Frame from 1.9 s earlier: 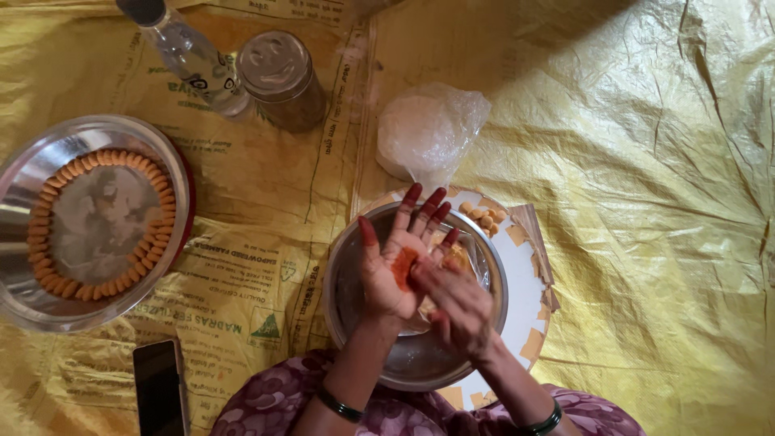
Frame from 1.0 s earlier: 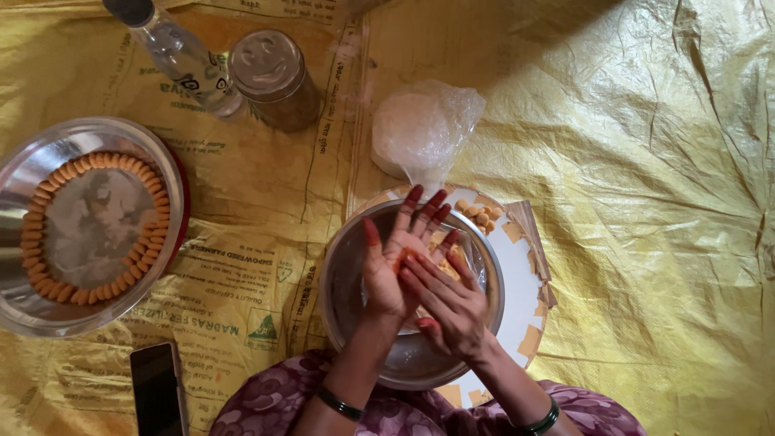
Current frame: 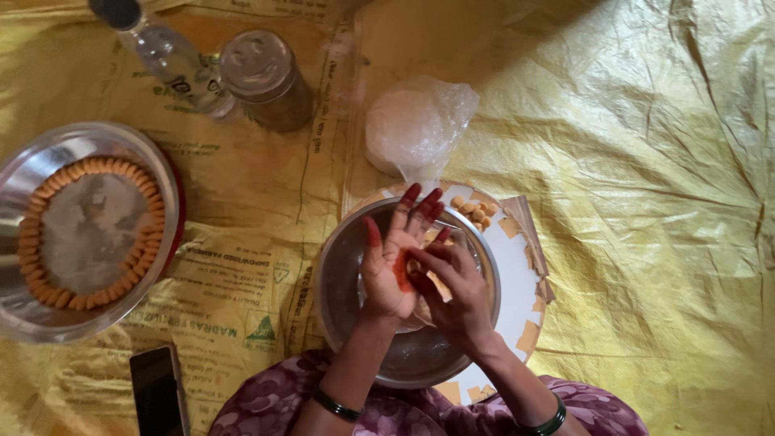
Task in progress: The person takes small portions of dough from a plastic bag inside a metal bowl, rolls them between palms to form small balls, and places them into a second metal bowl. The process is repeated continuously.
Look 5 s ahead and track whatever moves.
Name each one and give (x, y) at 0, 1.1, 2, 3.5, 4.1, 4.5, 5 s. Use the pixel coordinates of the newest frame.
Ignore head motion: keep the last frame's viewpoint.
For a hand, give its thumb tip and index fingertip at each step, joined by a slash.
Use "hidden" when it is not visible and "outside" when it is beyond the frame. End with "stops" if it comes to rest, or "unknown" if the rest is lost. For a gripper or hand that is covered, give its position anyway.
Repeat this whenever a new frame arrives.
steel mixing bowl: (408, 293) (408, 293) (436, 221) (425, 236) (564, 355) stops
plastic bag of orange dough: (430, 276) (430, 276) (441, 216) (426, 224) (531, 310) stops
small orange dough piece: (414, 265) (492, 216) hidden hidden hidden hidden hidden
left hand: (361, 221)/(419, 187) (409, 218)/(414, 195) (392, 202)/(375, 170) (364, 229)/(342, 204) (519, 345)/(511, 333) (490, 402)/(488, 389) (338, 275)/(331, 278)
right hand: (412, 277)/(410, 254) (503, 226)/(498, 212) (566, 262)/(548, 246) (649, 283)/(617, 254) (602, 269)/(597, 261) (522, 212)/(523, 215) (513, 255)/(507, 249)

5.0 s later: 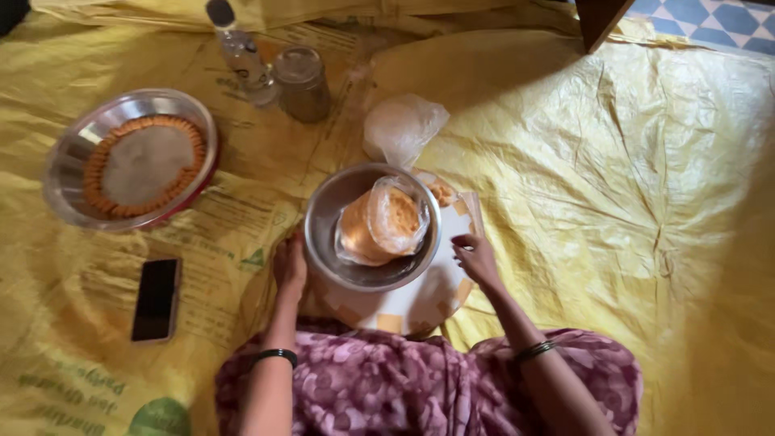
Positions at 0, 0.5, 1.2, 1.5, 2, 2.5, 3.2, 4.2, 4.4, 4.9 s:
steel mixing bowl: (372, 226) (348, 257) (374, 265) (377, 285) stops
plastic bag of orange dough: (381, 223) (363, 248) (387, 252) (387, 256) (388, 270) stops
round white board with taped edge: (390, 253) (373, 281) (396, 280) (405, 296) stops
left hand: (299, 234)/(295, 241) (282, 224)/(306, 228) (300, 247)/(308, 240) (357, 231)/(345, 218) (399, 274)/(401, 230) (407, 278)/(406, 233) (408, 267)/(407, 231) (412, 255)/(405, 235) (408, 246)/(401, 228) (425, 240)/(425, 233)
right hand: (458, 251)/(455, 246) (458, 264)/(471, 234) (473, 240)/(483, 221) (441, 230)/(432, 222) (414, 264)/(410, 233) (412, 258)/(415, 245) (422, 254)/(412, 239) (437, 233)/(431, 225) (437, 241)/(435, 229) (431, 252)/(428, 236)

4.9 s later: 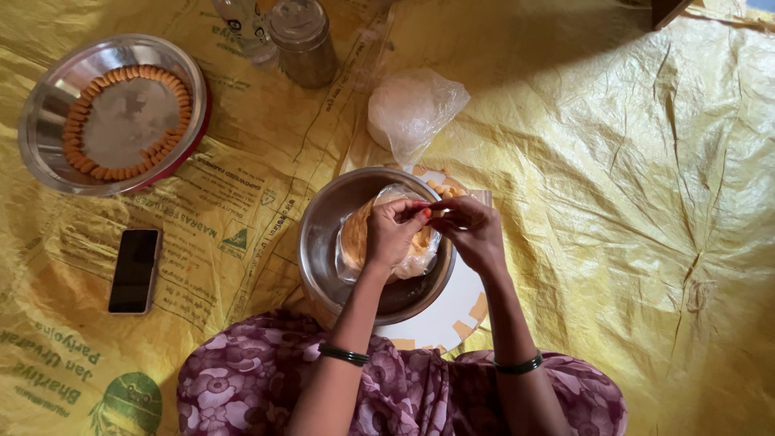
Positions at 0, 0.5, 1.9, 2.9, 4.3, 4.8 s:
left hand: (430, 210)/(430, 204) (425, 214)/(417, 206) (413, 228)/(413, 226) stops
right hand: (434, 222)/(433, 207) (428, 225)/(426, 208) (451, 207)/(446, 198) (442, 210)/(432, 199) stops

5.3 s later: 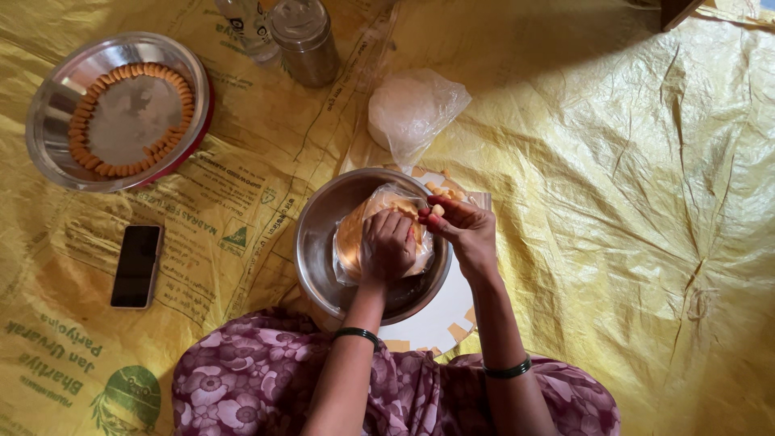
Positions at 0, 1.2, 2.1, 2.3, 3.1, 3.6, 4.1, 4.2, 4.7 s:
small orange dough piece: (437, 211) (442, 201) hidden hidden hidden (410, 232) hidden hidden hidden
left hand: (411, 231)/(409, 225) (412, 232)/(410, 224) (366, 197)/(418, 175) (360, 197)/(418, 171) (362, 193)/(428, 168) (359, 189)/(423, 165) (357, 189)/(420, 166) (354, 189)/(416, 165) (360, 188)/(424, 166)
right hand: (433, 216)/(432, 198) (449, 202)/(443, 193) (410, 267)/(396, 234) (413, 264)/(402, 233) (412, 280)/(399, 242) (418, 263)/(412, 223) (406, 269)/(396, 235) stops

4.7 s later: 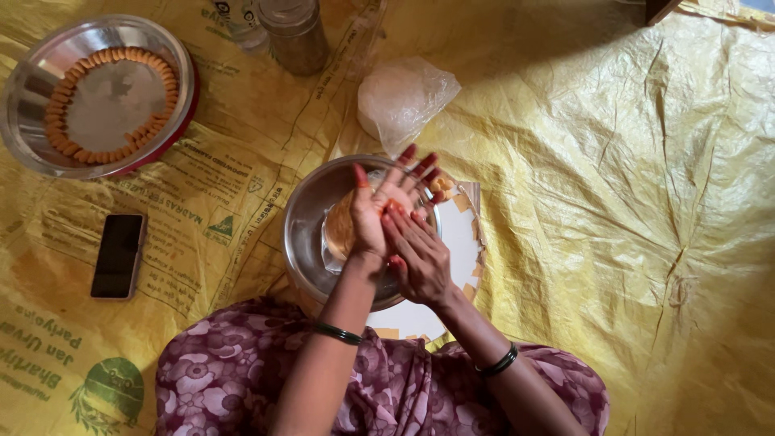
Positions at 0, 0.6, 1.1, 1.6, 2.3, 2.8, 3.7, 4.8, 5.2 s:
small orange dough piece: hidden hidden hidden (396, 211) (461, 190) hidden hidden hidden hidden
left hand: (353, 167)/(417, 147) (352, 166)/(416, 146) (345, 163)/(410, 142) (357, 166)/(417, 151) (402, 218)/(393, 186) (388, 222)/(380, 191) (393, 248)/(384, 184) (400, 243)/(392, 191) (401, 236)/(395, 191)
right hand: (399, 245)/(389, 211) (399, 243)/(392, 208) (396, 239)/(390, 207) (395, 223)/(398, 208) (468, 194)/(467, 183) (462, 191)/(459, 185) (397, 218)/(390, 205) (401, 216)/(395, 200) (404, 207)/(403, 195)

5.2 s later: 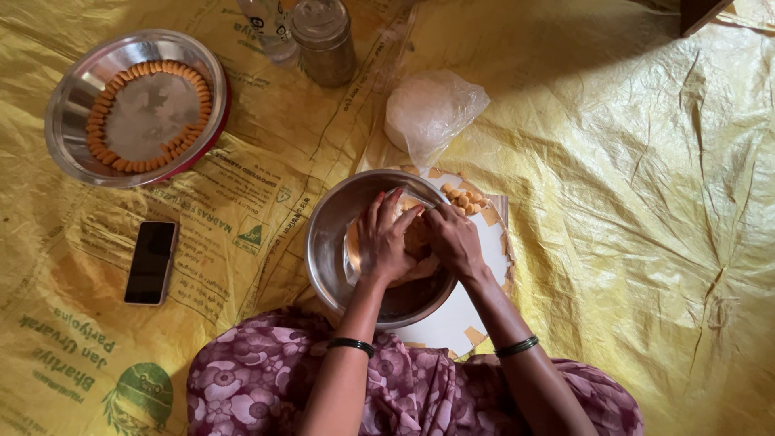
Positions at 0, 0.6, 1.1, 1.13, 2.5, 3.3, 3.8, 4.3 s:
small orange dough piece: hidden (429, 209) (434, 197) (434, 196) (426, 208) (441, 201) (438, 205) (444, 203)
left hand: (425, 252)/(419, 206) (419, 209)/(417, 198) (430, 200)/(430, 188) (429, 200)/(429, 186) (422, 210)/(415, 200) (407, 215)/(409, 217) (403, 219)/(412, 209) (414, 213)/(417, 208)
right hand: (428, 223)/(427, 210) (442, 212)/(437, 203) (440, 210)/(438, 191) (440, 210)/(439, 190) (431, 211)/(431, 204) (444, 206)/(438, 193) (447, 201)/(438, 195) (455, 199)/(439, 196)

